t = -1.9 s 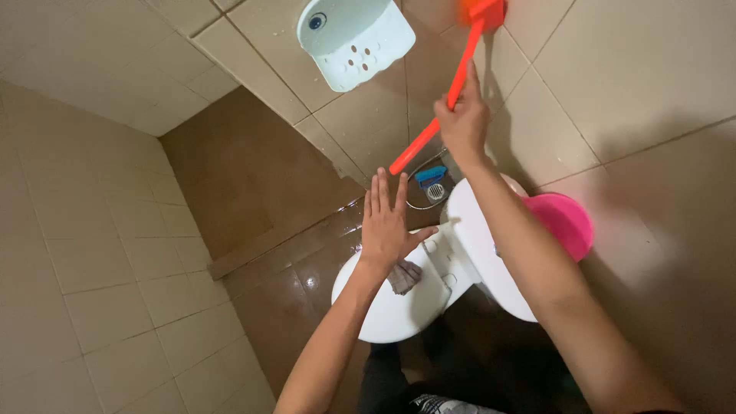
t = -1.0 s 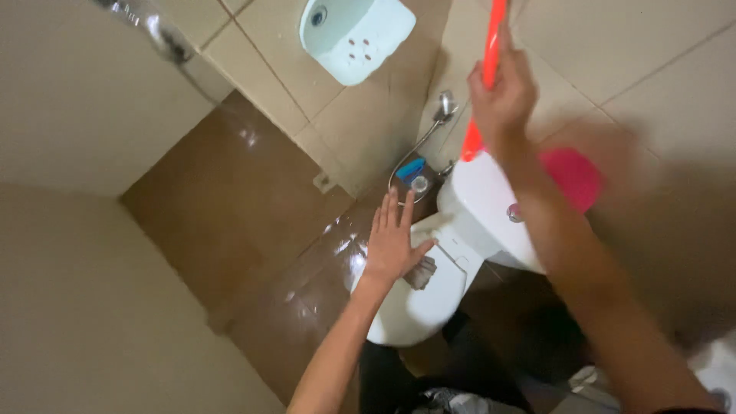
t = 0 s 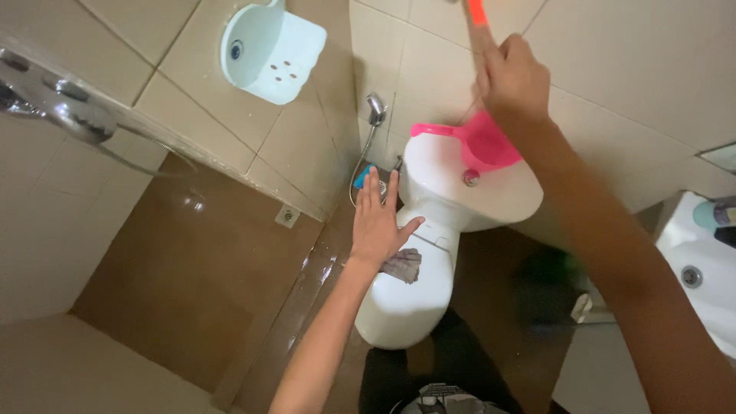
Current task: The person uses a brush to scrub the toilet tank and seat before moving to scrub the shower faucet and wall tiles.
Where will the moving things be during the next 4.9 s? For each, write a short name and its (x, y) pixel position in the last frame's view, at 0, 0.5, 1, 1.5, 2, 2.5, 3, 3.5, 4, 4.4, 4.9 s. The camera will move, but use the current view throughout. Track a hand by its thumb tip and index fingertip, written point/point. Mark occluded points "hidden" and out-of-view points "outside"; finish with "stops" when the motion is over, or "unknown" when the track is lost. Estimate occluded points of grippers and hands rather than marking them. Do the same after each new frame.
orange long-handled scrub brush: (483, 34) (528, 54) (590, 118) (546, 114) (553, 196) (481, 263) (481, 262) (435, 277) (365, 265) (337, 224) (333, 233)
left hand: (422, 220)/(391, 172) (425, 225)/(398, 176) (418, 228)/(395, 178) (415, 248)/(403, 192) (416, 260)/(407, 207) (446, 299)/(443, 245) (416, 295)/(405, 243) (378, 302)/(380, 251) (337, 301)/(344, 248) (315, 286)/(317, 236) (310, 280)/(309, 230)
right hand: (489, 66)/(486, 38) (525, 97)/(531, 59) (581, 163)/(590, 134) (544, 152)/(550, 122) (535, 237)/(553, 214) (474, 259)/(486, 243) (477, 254)/(490, 238) (430, 273)/(450, 256) (362, 262)/(379, 244) (334, 224)/(344, 207) (328, 236)/(337, 217)

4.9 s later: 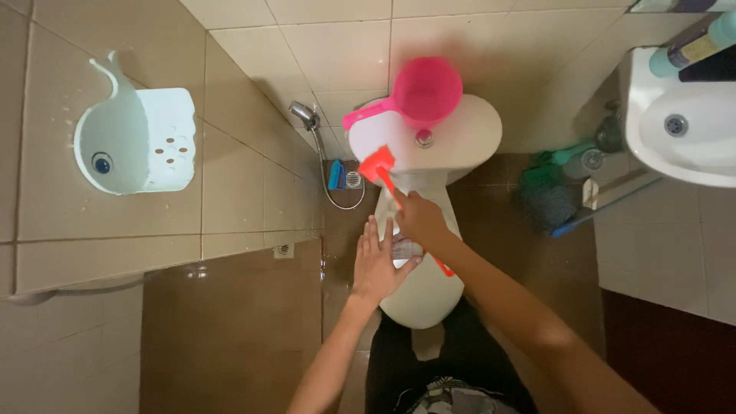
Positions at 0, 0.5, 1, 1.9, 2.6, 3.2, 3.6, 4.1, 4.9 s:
orange long-handled scrub brush: (404, 207) (462, 220) (415, 201) (450, 200) (513, 171) (518, 185) (503, 209) (465, 211) (440, 167)
left hand: (419, 260)/(386, 218) (419, 260)/(388, 217) (419, 257)/(385, 216) (417, 252)/(383, 214) (431, 219)/(392, 187) (430, 222)/(390, 191) (425, 229)/(386, 199) (419, 235)/(377, 208) (420, 234)/(375, 211)
right hand: (401, 212)/(396, 190) (458, 224)/(457, 198) (413, 204)/(408, 181) (448, 203)/(441, 178) (504, 172)/(506, 150) (510, 185)/(513, 157) (496, 210)/(496, 184) (461, 214)/(454, 189) (437, 170)/(429, 148)

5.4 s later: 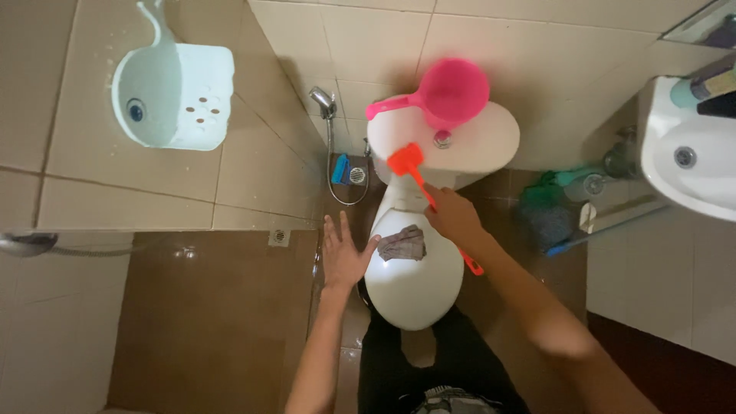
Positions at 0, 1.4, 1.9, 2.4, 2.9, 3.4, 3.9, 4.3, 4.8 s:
orange long-handled scrub brush: (434, 206) (499, 235) (427, 203) (413, 164) (400, 166) (406, 181) (449, 213) (478, 212) (439, 213)
left hand: (378, 239)/(339, 212) (394, 244)/(359, 214) (391, 244)/(356, 213) (382, 238)/(346, 212) (392, 230)/(355, 200) (440, 249)/(432, 220) (482, 287)/(473, 256) (491, 284)/(489, 254) (461, 290)/(458, 257)
right hand: (429, 209)/(425, 184) (492, 237)/(494, 210) (422, 204)/(420, 180) (408, 159)/(407, 144) (395, 164)/(395, 143) (404, 184)/(405, 161) (447, 216)/(445, 195) (471, 209)/(473, 192) (435, 211)/(437, 192)

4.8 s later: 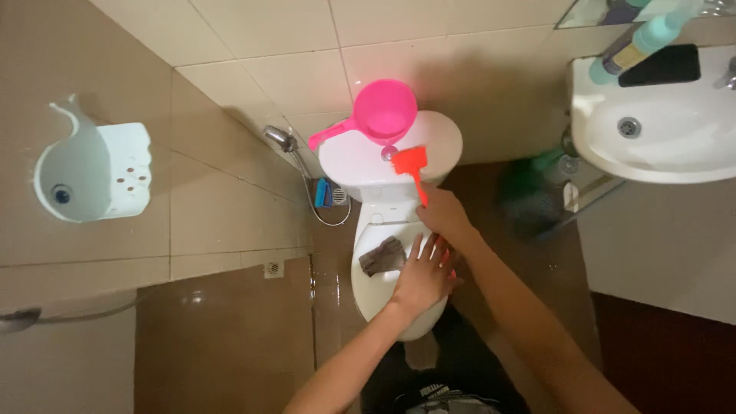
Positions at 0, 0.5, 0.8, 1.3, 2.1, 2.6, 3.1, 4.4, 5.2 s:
orange long-handled scrub brush: (427, 208) (382, 220) (376, 222) (375, 205) (377, 205) (366, 202) (350, 210) (404, 203) (368, 211)
left hand: (458, 280)/(450, 248) (409, 286)/(407, 263) (401, 289)/(395, 265) (384, 267)/(386, 252) (380, 276)/(387, 248) (356, 268)/(359, 248) (355, 281)/(354, 254) (392, 274)/(399, 247) (366, 282)/(370, 255)
right hand: (421, 207)/(421, 188) (380, 218)/(376, 197) (372, 223)/(363, 197) (370, 203)/(367, 180) (371, 201)/(373, 175) (359, 188)/(363, 163) (341, 198)/(344, 173) (392, 185)/(399, 163) (359, 197)/(362, 176)

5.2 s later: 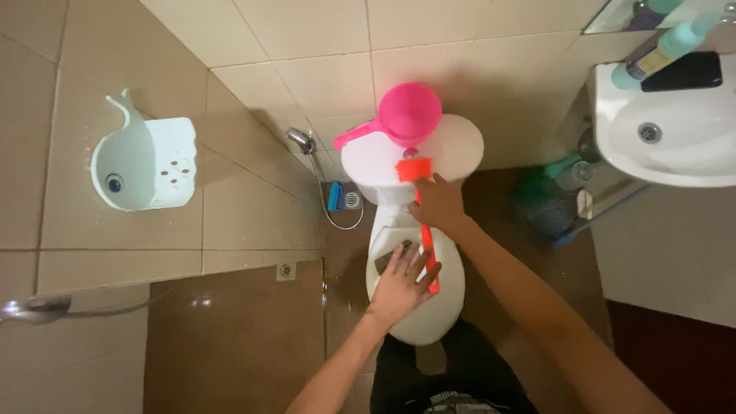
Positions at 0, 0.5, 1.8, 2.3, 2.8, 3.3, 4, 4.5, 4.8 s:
orange long-handled scrub brush: (423, 221) (406, 219) (389, 211) (394, 212) (404, 217) (417, 220) (437, 222) (445, 215) (448, 210)
left hand: (432, 292)/(437, 264) (416, 287)/(418, 260) (404, 278)/(401, 250) (406, 281)/(406, 255) (415, 286)/(415, 259) (428, 289)/(429, 261) (444, 293)/(449, 263) (450, 285)/(456, 254) (452, 279)/(459, 249)
right hand: (415, 206)/(417, 185) (398, 202)/(399, 180) (380, 196)/(378, 173) (385, 197)/(385, 173) (395, 201)/(395, 177) (408, 203)/(409, 180) (428, 203)/(429, 180) (436, 196)/(438, 172) (440, 191)/(441, 168)

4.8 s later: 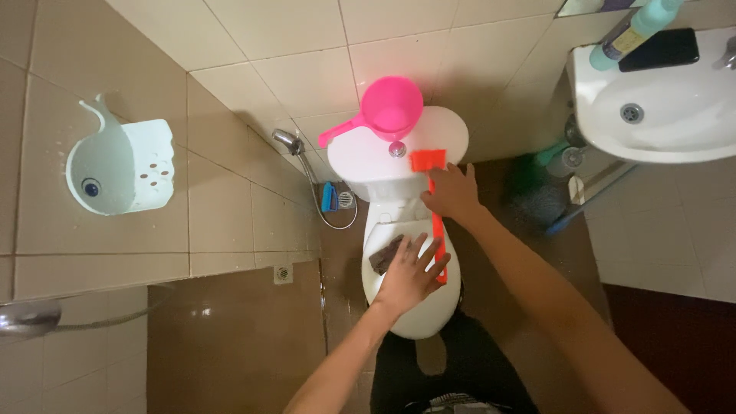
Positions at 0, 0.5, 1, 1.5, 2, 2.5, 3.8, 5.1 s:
orange long-handled scrub brush: (437, 214) (441, 209) (446, 203) (447, 206) (442, 208) (434, 214) (398, 222) (398, 207)
left hand: (442, 284)/(447, 253) (444, 279)/(450, 248) (447, 273)/(454, 243) (447, 276)/(453, 247) (445, 280)/(451, 250) (440, 287)/(443, 257) (412, 293)/(411, 263) (416, 278)/(413, 248)
right hand: (427, 195)/(428, 172) (431, 191)/(435, 170) (437, 183)/(438, 163) (439, 187)/(441, 167) (433, 189)/(435, 169) (421, 196)/(421, 171) (386, 206)/(384, 183) (384, 193)/(382, 175)

